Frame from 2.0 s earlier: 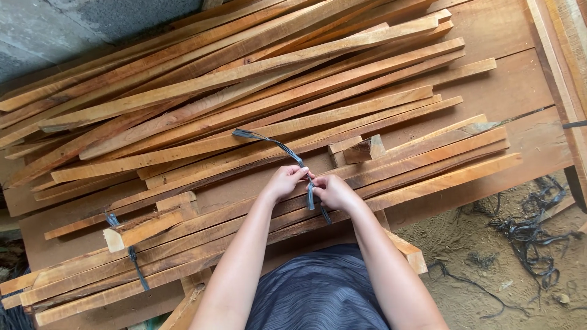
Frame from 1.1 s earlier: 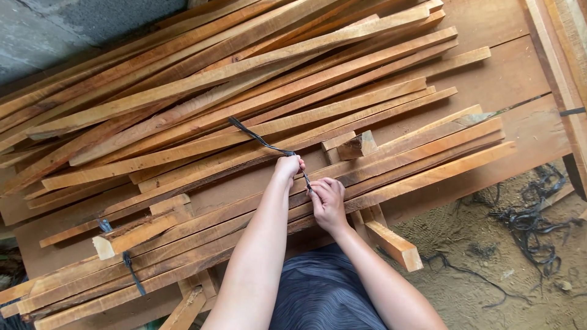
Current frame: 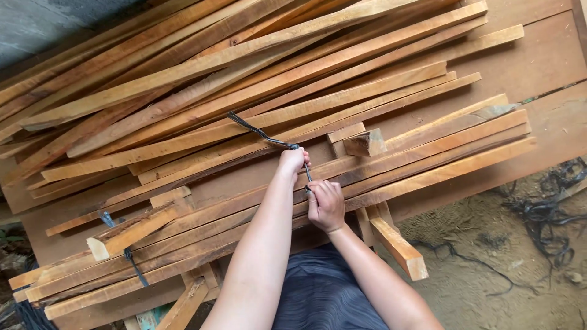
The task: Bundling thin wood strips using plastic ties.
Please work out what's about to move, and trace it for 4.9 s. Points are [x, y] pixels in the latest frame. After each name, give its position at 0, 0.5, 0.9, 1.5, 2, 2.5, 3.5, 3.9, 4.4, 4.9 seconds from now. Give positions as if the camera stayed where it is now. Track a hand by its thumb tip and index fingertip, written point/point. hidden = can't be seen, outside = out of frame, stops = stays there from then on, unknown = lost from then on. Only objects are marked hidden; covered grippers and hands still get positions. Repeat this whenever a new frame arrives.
dark plastic tie: [307, 171] [310, 180] [311, 180] [310, 178] [308, 173] [309, 172] [300, 159] [305, 158] [313, 160] [312, 161]
left hand: [304, 152]/[308, 156] [312, 225]/[297, 173] [311, 223]/[300, 176] [302, 166]/[298, 161] [307, 152]/[312, 164] [305, 153]/[309, 159] [299, 150]/[301, 152] [301, 166]/[308, 159] [305, 169]/[308, 164] [307, 165]/[308, 165]
right hand: [309, 192]/[310, 189] [313, 189]/[311, 190] [313, 194]/[311, 189] [309, 195]/[308, 191] [311, 188]/[309, 187] [313, 195]/[311, 192] [301, 166]/[304, 163] [304, 163]/[303, 166] [310, 161]/[309, 166] [306, 173]/[309, 166]

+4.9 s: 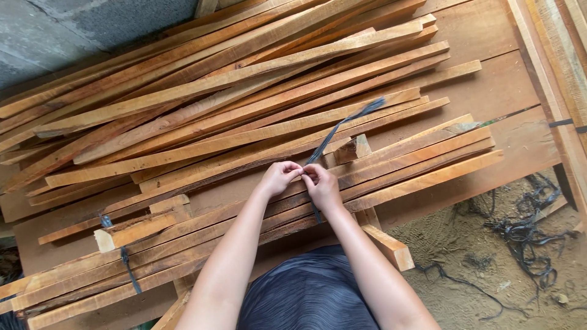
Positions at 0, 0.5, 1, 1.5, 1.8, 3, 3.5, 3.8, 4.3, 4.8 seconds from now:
dark plastic tie: [307, 166] [310, 170] [309, 176] [309, 175] [309, 172] [305, 175] [304, 179] [310, 183] [313, 185] [304, 182]
left hand: [302, 171]/[303, 172] [304, 174]/[303, 174] [306, 174]/[309, 175] [306, 171]/[309, 172] [305, 165]/[307, 168] [305, 157]/[306, 158] [308, 175]/[306, 175] [304, 178]/[307, 178] [305, 179]/[306, 181] [308, 173]/[307, 177]
right hand: [302, 174]/[305, 169] [309, 174]/[310, 175] [309, 178]/[306, 182] [302, 179]/[311, 180] [307, 174]/[310, 175] [304, 174]/[308, 170] [302, 158]/[303, 163] [301, 153]/[302, 161] [300, 155]/[301, 161] [293, 195]/[306, 192]

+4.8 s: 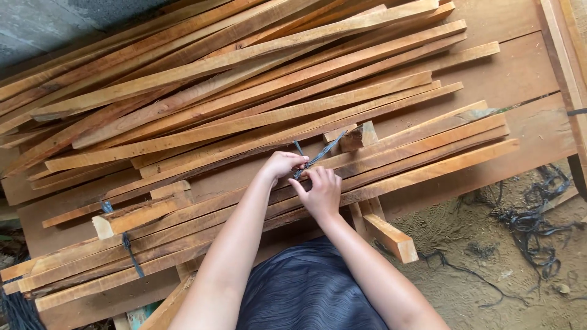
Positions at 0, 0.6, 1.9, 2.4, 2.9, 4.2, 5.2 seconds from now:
bundle of thin wood strips: [279, 206] [279, 206] [279, 206] [279, 206] [279, 206] [275, 243] [218, 232]
dark plastic tie: [303, 168] [306, 171] [307, 167] [309, 171] [310, 173] [318, 171] [318, 171]
left hand: [307, 159]/[306, 162] [306, 161]/[305, 165] [306, 151]/[308, 155] [308, 156]/[309, 158] [308, 163]/[308, 167] [299, 232]/[277, 212] [256, 242]/[258, 230]
right hand: [291, 181]/[304, 178] [307, 177]/[312, 179] [306, 176]/[301, 184] [307, 148]/[311, 148] [300, 144]/[304, 145] [310, 228]/[319, 190] [230, 195]/[259, 184]

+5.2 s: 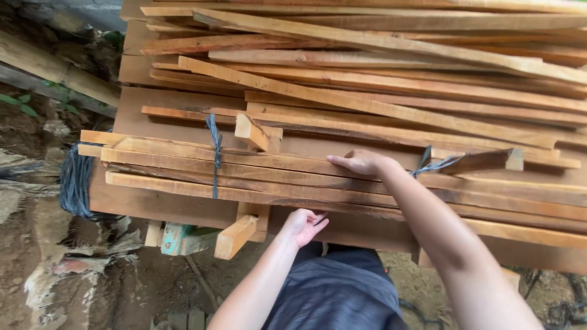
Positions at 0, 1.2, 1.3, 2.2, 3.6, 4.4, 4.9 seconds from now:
bundle of thin wood strips: [316, 183] [332, 227] [333, 228] [342, 222] [340, 219] [321, 219] [297, 218]
dark plastic tie: [417, 171] [417, 171] [417, 171] [417, 249] [412, 237] stops
left hand: [314, 216]/[318, 207] [330, 255]/[325, 242] [335, 250]/[330, 218] [369, 204]/[349, 196] [453, 219]/[428, 215] [273, 220]/[284, 216] [265, 205]/[287, 200]
right hand: [327, 160]/[344, 166] [337, 259]/[350, 205] [349, 254]/[365, 200] [401, 255]/[400, 253] [444, 235]/[416, 224] [294, 201]/[298, 189] [263, 201]/[271, 201]

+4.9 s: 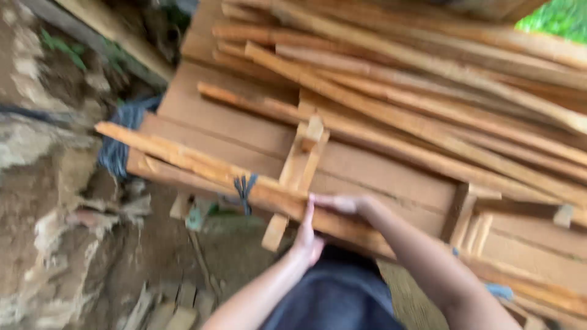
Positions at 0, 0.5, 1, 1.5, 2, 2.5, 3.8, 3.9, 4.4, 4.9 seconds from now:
bundle of thin wood strips: [335, 225] [338, 223] [337, 228] [356, 231] [365, 231] [353, 222] [364, 226] [364, 227] [370, 227] [363, 224]
left hand: [307, 205]/[325, 204] [306, 202]/[320, 200] [343, 229]/[351, 237] [356, 234]/[360, 241] [366, 235]/[367, 238] [352, 231]/[351, 226] [437, 254]/[419, 213] [436, 254]/[418, 214] [417, 269]/[424, 215] [367, 257]/[391, 223]
right hand: [310, 202]/[310, 202] [308, 187]/[312, 205] [379, 201]/[380, 202] [359, 213]/[364, 223] [366, 209]/[370, 223] [374, 216]/[393, 211] [445, 260]/[416, 244] [444, 257]/[417, 243] [413, 269]/[406, 273] [392, 205]/[407, 217]

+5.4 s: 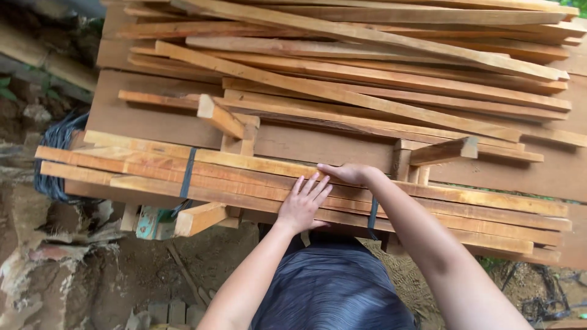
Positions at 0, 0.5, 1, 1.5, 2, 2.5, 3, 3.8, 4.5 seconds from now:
bundle of thin wood strips: [298, 194] [268, 194] [262, 189] [262, 184] [270, 190] [291, 201] [304, 198] [303, 214] [303, 215]
left hand: [327, 220]/[329, 183] [137, 187]/[123, 172] [142, 182]/[162, 182] [146, 180]/[170, 180] [241, 239]/[238, 242] [315, 197]/[299, 174] [318, 200]/[292, 178] [287, 228]/[291, 197] [317, 215]/[290, 195]
right hand: [319, 170]/[330, 178] [203, 169]/[208, 155] [174, 169]/[203, 154] [164, 165]/[182, 146] [317, 168]/[327, 159] [329, 200]/[348, 189] [328, 207]/[351, 182] [332, 243]/[346, 204] [331, 244]/[350, 215]

